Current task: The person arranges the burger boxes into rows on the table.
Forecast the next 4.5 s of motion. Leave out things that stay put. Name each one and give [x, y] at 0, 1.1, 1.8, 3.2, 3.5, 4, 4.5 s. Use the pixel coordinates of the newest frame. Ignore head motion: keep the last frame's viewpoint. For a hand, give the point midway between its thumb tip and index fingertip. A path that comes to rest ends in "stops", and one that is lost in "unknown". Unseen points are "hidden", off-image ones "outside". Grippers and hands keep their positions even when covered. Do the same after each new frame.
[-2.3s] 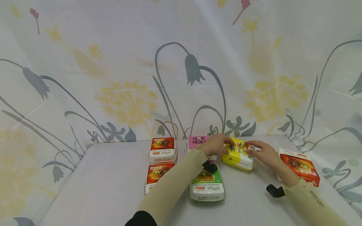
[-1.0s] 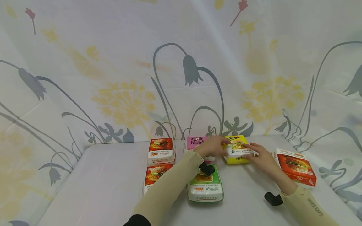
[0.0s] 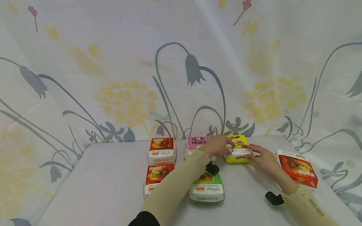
red and white burger box: [296, 168] [295, 169] [289, 172] [254, 181] stops
right hand: [245, 150] [301, 150] [294, 158] [256, 168] stops

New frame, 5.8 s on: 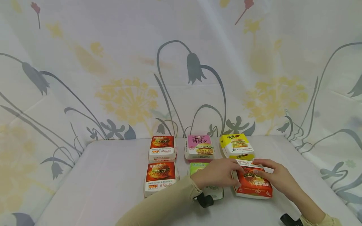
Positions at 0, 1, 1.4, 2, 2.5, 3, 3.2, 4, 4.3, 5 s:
right hand: [253, 166] [255, 165] [259, 168] [261, 167] [250, 167] [250, 169] [252, 169] [259, 170] [257, 170] [256, 171]

